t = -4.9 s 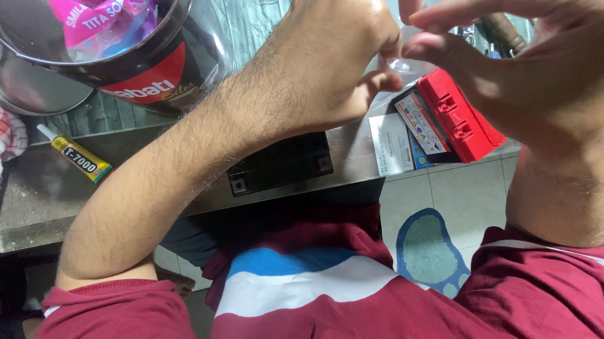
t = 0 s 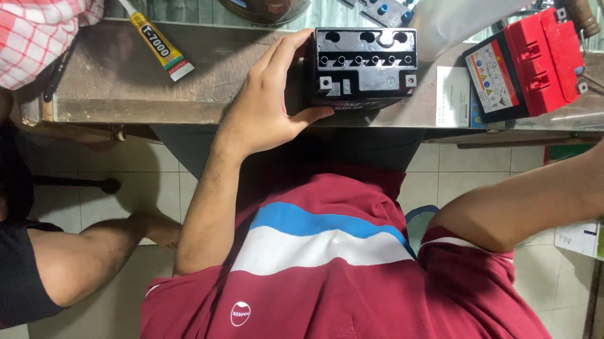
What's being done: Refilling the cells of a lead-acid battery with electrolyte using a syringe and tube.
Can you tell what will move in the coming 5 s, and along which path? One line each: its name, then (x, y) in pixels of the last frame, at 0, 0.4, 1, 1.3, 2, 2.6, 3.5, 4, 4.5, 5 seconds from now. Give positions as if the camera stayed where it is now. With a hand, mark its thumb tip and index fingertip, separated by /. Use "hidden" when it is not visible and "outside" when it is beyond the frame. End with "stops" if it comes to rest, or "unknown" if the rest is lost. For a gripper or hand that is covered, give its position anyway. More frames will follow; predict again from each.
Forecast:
thin clear plastic syringe: hidden (532, 29) (527, 40) (535, 47) (530, 49) (531, 49) (410, 39) (405, 41) (442, 36) (431, 41)

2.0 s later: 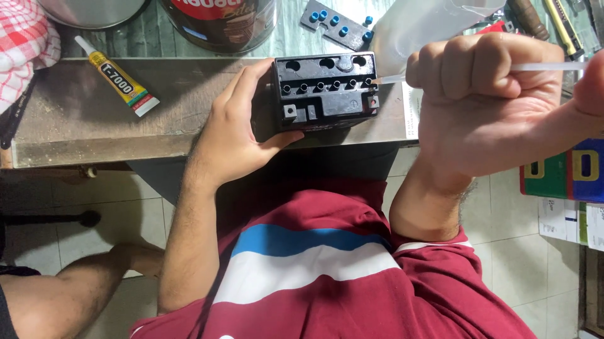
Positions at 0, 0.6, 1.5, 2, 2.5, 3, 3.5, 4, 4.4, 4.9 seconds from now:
thin clear plastic syringe: (477, 73) (477, 72) (355, 80) (354, 78) (388, 72) (380, 75) (425, 69) (444, 68) (434, 68) (432, 70)
right hand: (600, 70)/(507, 92) outside/(514, 96) (452, 66)/(406, 104) (416, 74)/(398, 105) (484, 58)/(441, 89) (447, 66)/(424, 88) (506, 62)/(477, 85) (525, 57)/(496, 82) (502, 48)/(495, 65) (516, 52)/(508, 66)

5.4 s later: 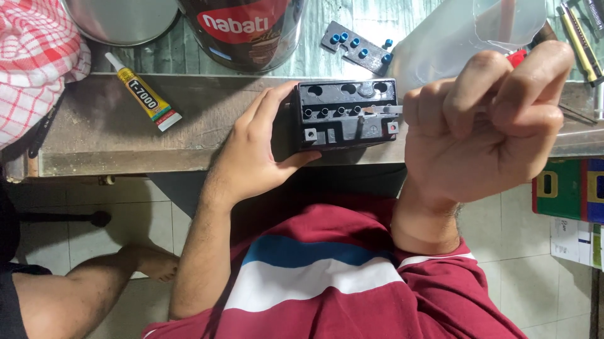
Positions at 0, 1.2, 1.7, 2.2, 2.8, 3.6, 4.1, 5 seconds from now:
thin clear plastic syringe: (436, 110) (414, 110) (430, 110) outside (520, 7) (505, 27) (492, 32) (498, 34)
left hand: (320, 153)/(298, 83) (320, 153)/(297, 82) (320, 153)/(298, 83) (400, 128)/(405, 20) (490, 54)/outside (485, 51)/(513, 13) (483, 54)/outside (478, 29)/outside
right hand: (506, 95)/(510, 112) (495, 96)/(480, 110) (504, 97)/(514, 130) outside outside (513, 25)/outside (483, 39)/(511, 27) (488, 35)/(522, 35)

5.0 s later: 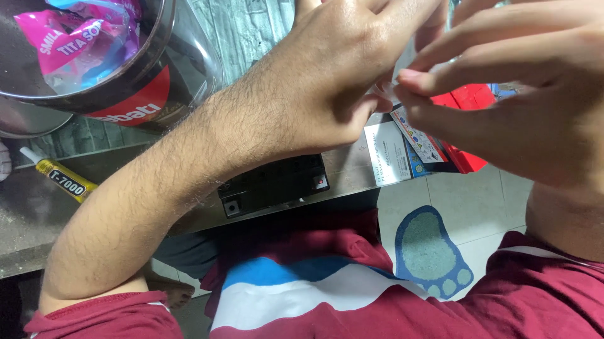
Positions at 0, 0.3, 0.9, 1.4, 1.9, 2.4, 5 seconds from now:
thin clear plastic syringe: (389, 90) (390, 90) (398, 88) (395, 88) (402, 85) (407, 84) hidden
left hand: (369, 85)/(418, 40) (360, 89)/(420, 38) (354, 98)/(422, 55) (354, 96)/(424, 44) (351, 104)/(407, 62) (384, 100)/(395, 84) (249, 238)/(176, 158)
right hand: (383, 88)/(415, 88) (425, 58)/(447, 70) (439, 66)/(472, 73) (423, 60)/(481, 62) (484, 30)/(488, 41) (478, 45)/(547, 58) unknown

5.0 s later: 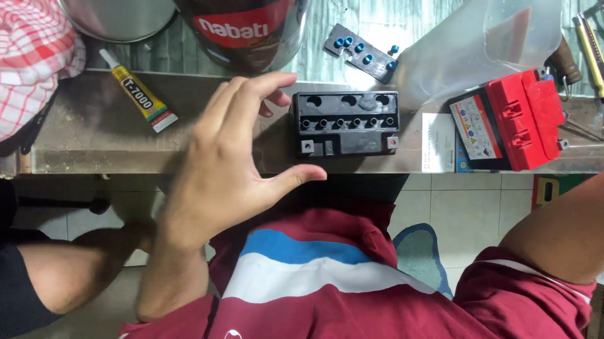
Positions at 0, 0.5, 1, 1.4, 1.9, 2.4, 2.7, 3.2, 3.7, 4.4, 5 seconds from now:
thin clear plastic syringe: hidden hidden (544, 136) (486, 132) (455, 129) (435, 134) (439, 131) (426, 133) (443, 129) (473, 130) (455, 128)
left hand: (331, 173)/(292, 77) (323, 166)/(305, 94) (317, 166)/(297, 95) stops

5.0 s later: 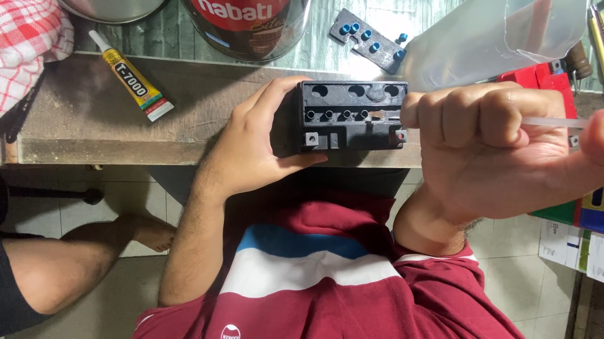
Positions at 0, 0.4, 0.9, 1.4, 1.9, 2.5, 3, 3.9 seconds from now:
thin clear plastic syringe: (481, 119) (503, 120) (498, 118) (505, 123) (445, 118) (417, 116) (476, 118) (501, 115)
right hand: (601, 122)/(516, 131) outside/(536, 136) outside/(524, 127) outside/(550, 138) (554, 121)/(476, 130) (503, 112)/(454, 122) (595, 127)/(540, 132) (590, 120)/(539, 126)

